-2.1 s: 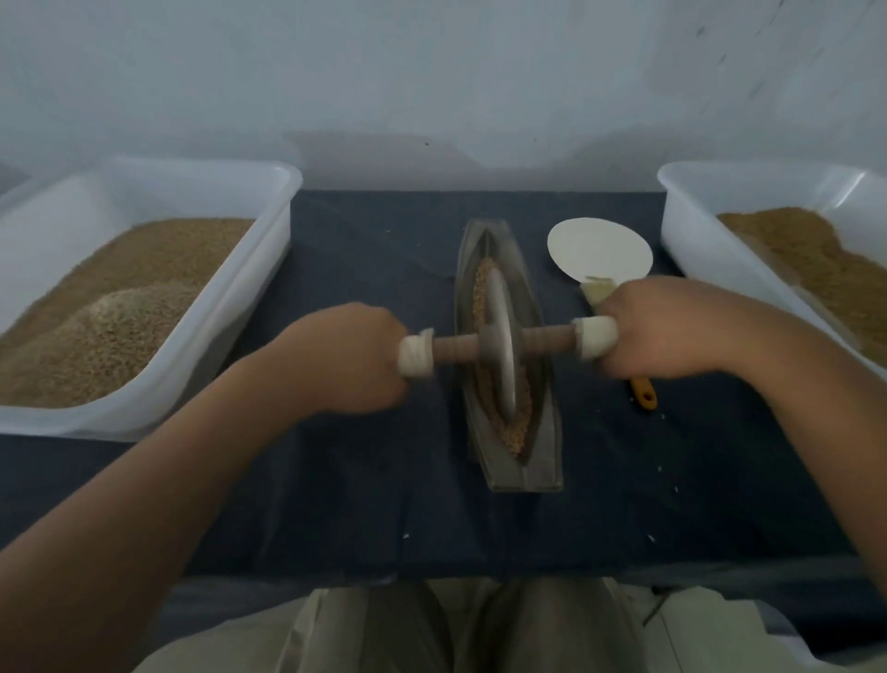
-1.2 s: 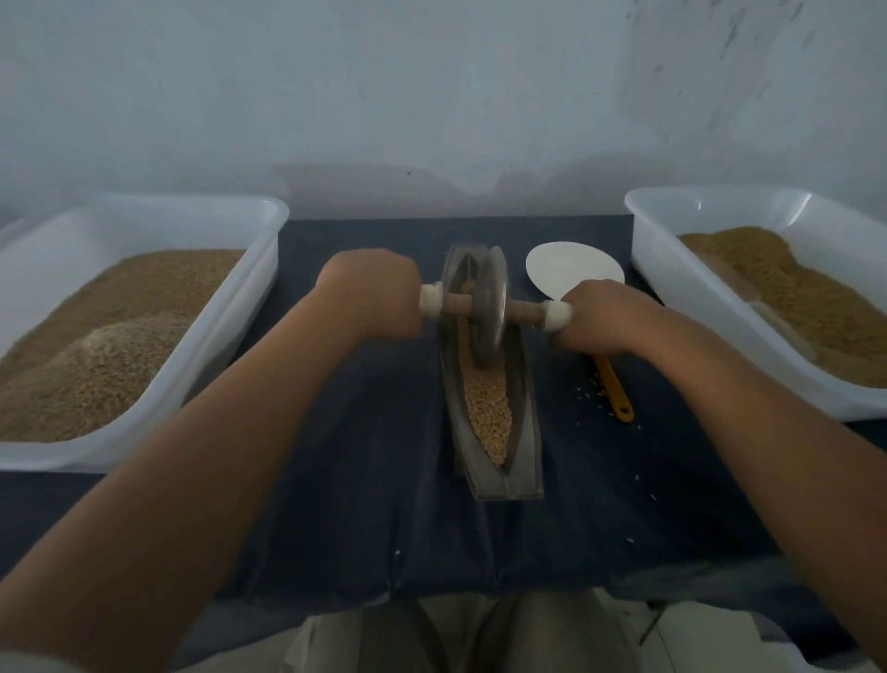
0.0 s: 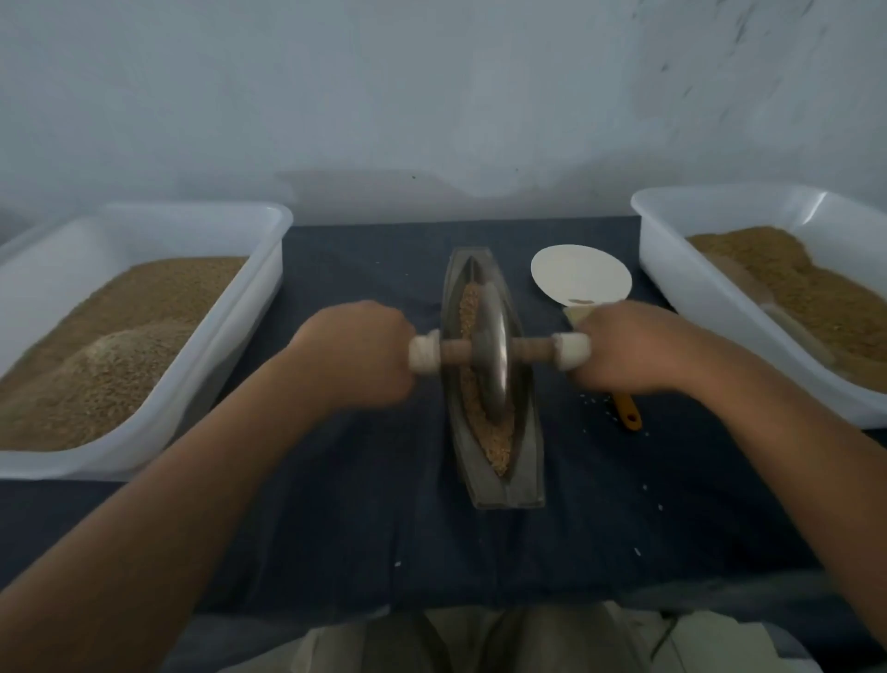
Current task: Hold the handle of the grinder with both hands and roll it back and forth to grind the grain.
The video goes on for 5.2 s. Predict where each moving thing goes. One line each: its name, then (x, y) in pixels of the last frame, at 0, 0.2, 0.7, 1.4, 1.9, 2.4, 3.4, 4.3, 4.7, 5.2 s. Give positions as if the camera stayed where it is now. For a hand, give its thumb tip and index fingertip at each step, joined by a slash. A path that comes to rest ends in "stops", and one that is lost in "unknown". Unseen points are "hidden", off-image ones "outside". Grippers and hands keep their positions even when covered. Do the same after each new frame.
metal grinding wheel with wooden handles: (495, 351) (490, 346) (484, 381) (480, 321) (496, 348) (491, 364) (495, 363) (474, 291) (474, 308) (484, 322)
left hand: (401, 371)/(382, 368) (408, 361)/(381, 361) (396, 406)/(364, 409) (406, 345)/(385, 346) (405, 360)/(381, 362) (400, 379)/(376, 381) (398, 383)/(377, 381) (413, 311)/(392, 312) (408, 328)/(387, 332) (408, 336)/(386, 336)
right hand: (574, 375)/(593, 374) (567, 364)/(591, 366) (586, 392)/(600, 389) (555, 328)/(581, 332) (570, 385)/(583, 378) (581, 394)/(590, 391) (585, 398)/(588, 388) (543, 300)/(561, 304) (549, 315)/(571, 316) (559, 346)/(577, 341)

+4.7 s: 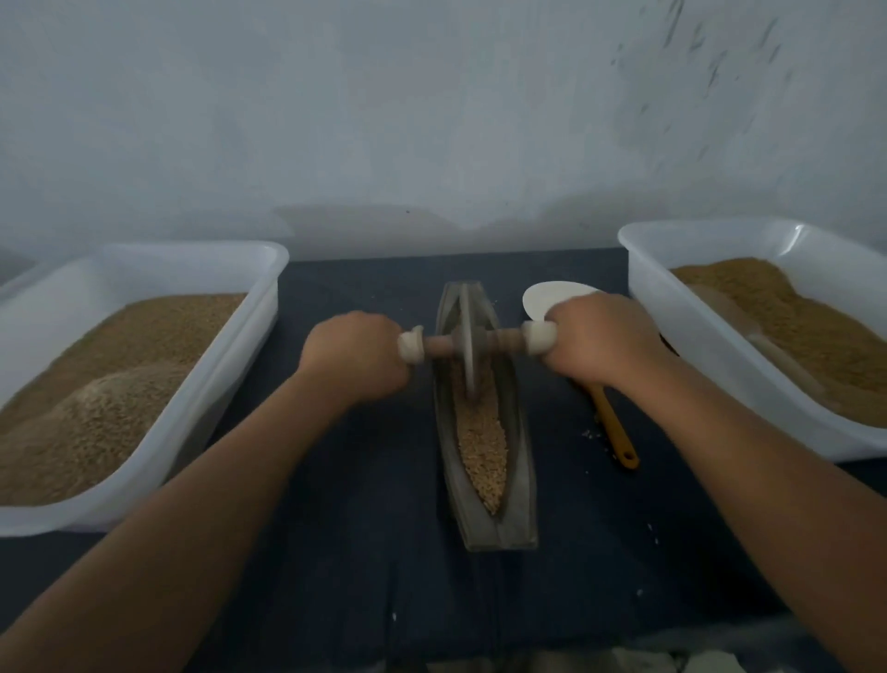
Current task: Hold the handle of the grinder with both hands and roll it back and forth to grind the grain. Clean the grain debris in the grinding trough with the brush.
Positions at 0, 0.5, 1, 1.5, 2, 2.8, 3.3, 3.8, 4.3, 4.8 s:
metal grinding wheel with wooden handles: (468, 343) (479, 357) (481, 374) (487, 401) (478, 392) (455, 365) (452, 373) (464, 382) (455, 374) (446, 365)
orange-handled brush: (599, 397) (599, 397) (599, 397) (599, 397) (599, 397) (596, 389) (636, 355) (510, 290) (498, 294) (494, 308)
left hand: (403, 364)/(382, 368) (403, 372)/(382, 373) (397, 396)/(374, 397) (394, 420)/(367, 420) (395, 417)/(373, 413) (401, 409)/(398, 413) (400, 419)/(398, 421) (411, 428)/(407, 429) (405, 424)/(399, 423) (399, 418)/(390, 421)
right hand: (543, 349)/(565, 350) (554, 380)/(572, 375) (554, 393)/(574, 392) (578, 424)/(590, 420) (567, 422)/(582, 411) (591, 416)/(615, 405) (640, 370)/(614, 362) (517, 276)/(529, 293) (511, 282)/(525, 295) (500, 324)/(512, 318)

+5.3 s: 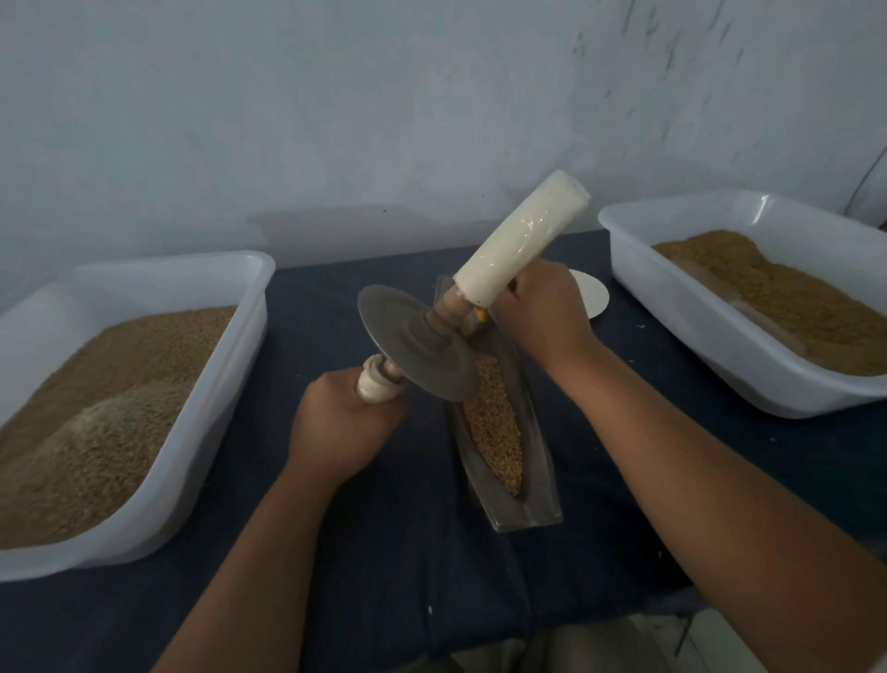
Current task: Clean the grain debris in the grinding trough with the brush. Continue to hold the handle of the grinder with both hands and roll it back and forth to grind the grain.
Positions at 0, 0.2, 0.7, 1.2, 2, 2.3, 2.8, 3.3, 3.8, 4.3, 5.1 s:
metal grinding wheel with wooden handles: (424, 339) (425, 340) (420, 331) (419, 330) (423, 332) (421, 330) (423, 333) (432, 344) (476, 360) (477, 335) (478, 355)
orange-handled brush: (480, 315) (496, 320) (508, 386) (507, 367) (513, 375) (537, 357) (646, 334) (646, 400) (697, 433) stops
left hand: (397, 400)/(388, 408) (398, 402)/(389, 410) (391, 395)/(378, 407) (390, 397)/(378, 406) (391, 399)/(385, 398) (391, 399)/(386, 397) (392, 397)/(387, 399) (394, 397)/(385, 415) (415, 381)/(391, 405) (411, 347)/(391, 357) (406, 380)/(386, 383)
right hand: (492, 279)/(512, 304) (505, 275)/(521, 308) (499, 315)/(517, 356) (500, 301)/(520, 341) (506, 309)/(522, 350) (545, 286)/(548, 329) (683, 288)/(649, 305) (658, 473)/(631, 395) (554, 366)/(532, 287) (537, 339)/(551, 330) (542, 351)/(562, 349)

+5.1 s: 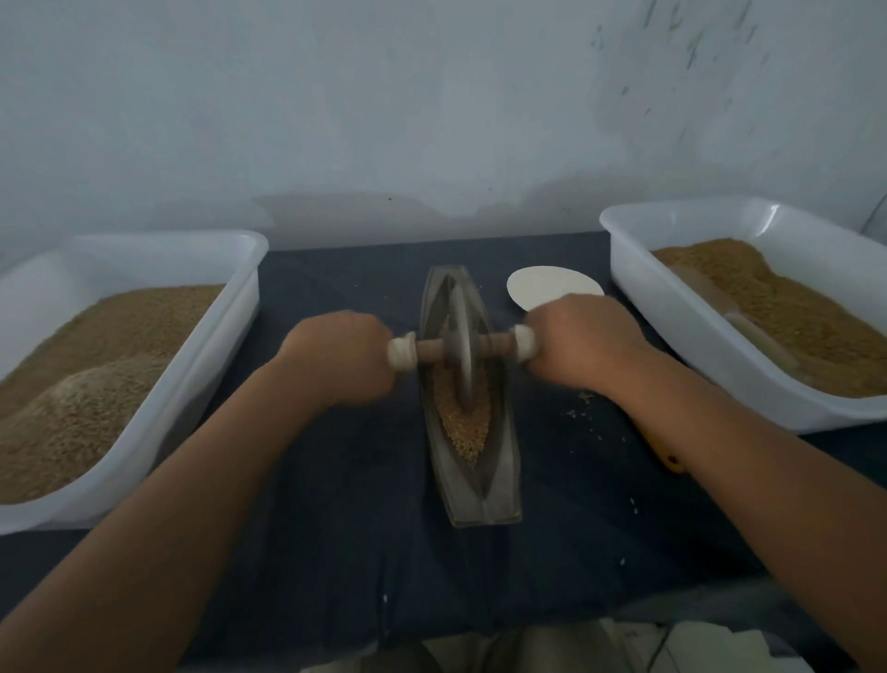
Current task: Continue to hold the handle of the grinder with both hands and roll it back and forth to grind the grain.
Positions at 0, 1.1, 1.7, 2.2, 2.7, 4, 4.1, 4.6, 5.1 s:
metal grinding wheel with wooden handles: (462, 348) (455, 346) (466, 348) (452, 319) (457, 316) (460, 364) (463, 383) (465, 375) (469, 352)
left hand: (388, 368)/(368, 370) (380, 380)/(366, 383) (384, 363)/(369, 364) (386, 339)/(368, 345) (392, 331)/(371, 332) (380, 391)/(359, 391) (374, 416)/(352, 416) (375, 405)/(354, 405) (383, 373)/(367, 371)
right hand: (526, 348)/(547, 348) (521, 338)/(541, 343) (528, 364)/(551, 366) (512, 318)/(534, 319) (517, 314)/(542, 321) (531, 366)/(556, 365) (541, 386)/(546, 380) (545, 390)/(570, 387) (534, 367)/(541, 363)

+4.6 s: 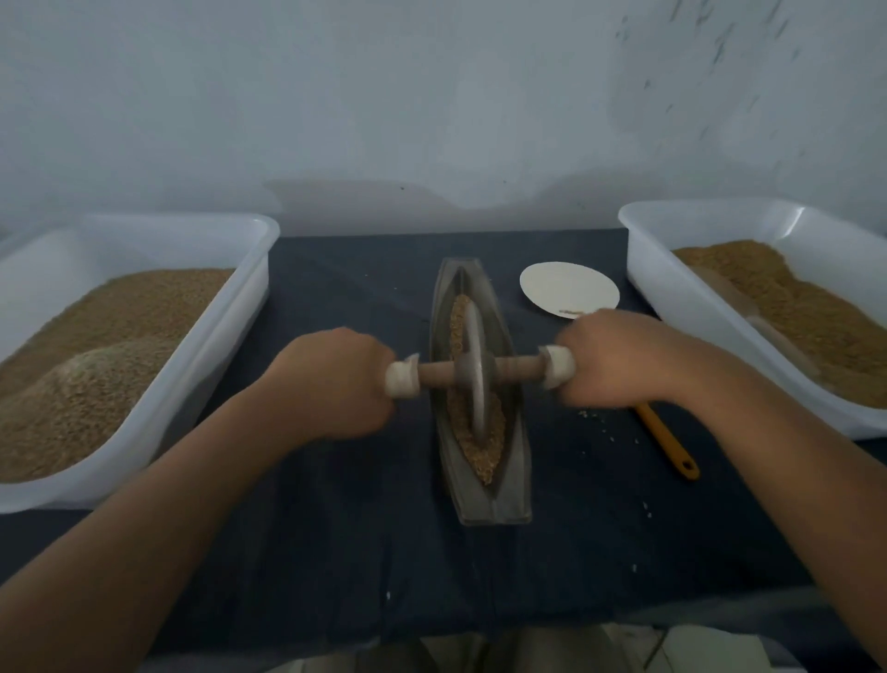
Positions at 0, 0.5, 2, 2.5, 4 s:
metal grinding wheel with wooden handles: (477, 370) (481, 347) (468, 314) (472, 334) (483, 378)
left hand: (384, 397)/(363, 396) (393, 365)/(376, 363) (402, 326)/(378, 329) (395, 351)/(373, 353) (382, 401)/(361, 398)
right hand: (558, 389)/(583, 386) (547, 365)/(553, 361) (536, 318)/(560, 323) (536, 345)/(556, 343) (562, 394)/(587, 393)

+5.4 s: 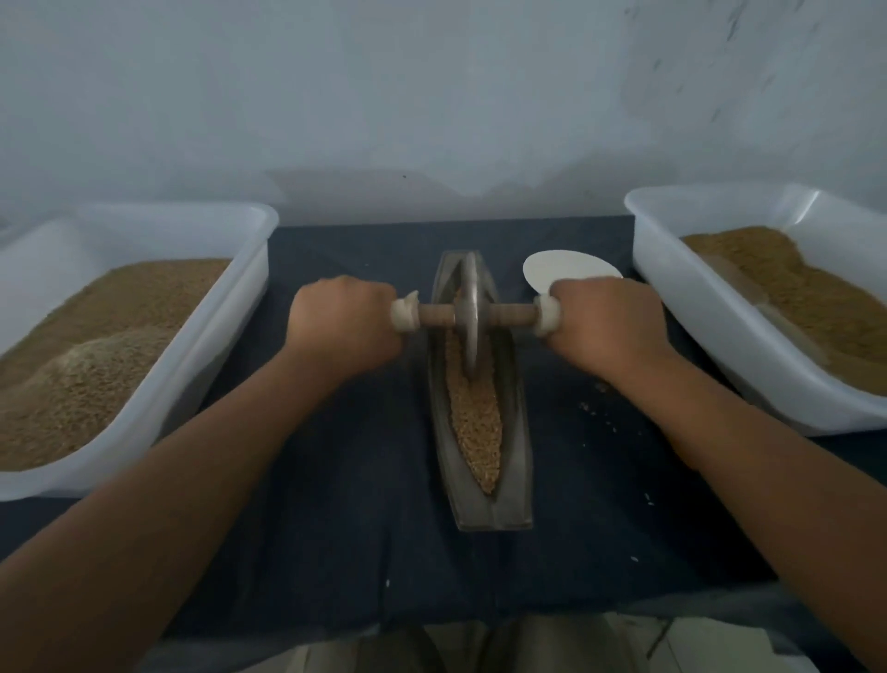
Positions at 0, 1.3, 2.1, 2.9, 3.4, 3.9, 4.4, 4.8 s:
metal grinding wheel with wooden handles: (471, 315) (470, 291) (484, 365) (474, 322) (475, 363) (489, 379) (493, 363) (473, 303)
left hand: (396, 318)/(368, 327) (409, 303)/(379, 309) (385, 377)/(354, 383) (401, 326)/(373, 338) (387, 385)/(355, 392) (389, 380)/(346, 393) (389, 366)/(362, 373) (396, 317)/(378, 321)
right hand: (540, 315)/(567, 326) (541, 292)/(562, 301) (572, 399)/(577, 390) (551, 330)/(575, 332) (559, 366)/(586, 364) (578, 398)/(584, 389) (572, 399)/(593, 396) (541, 300)/(565, 304)

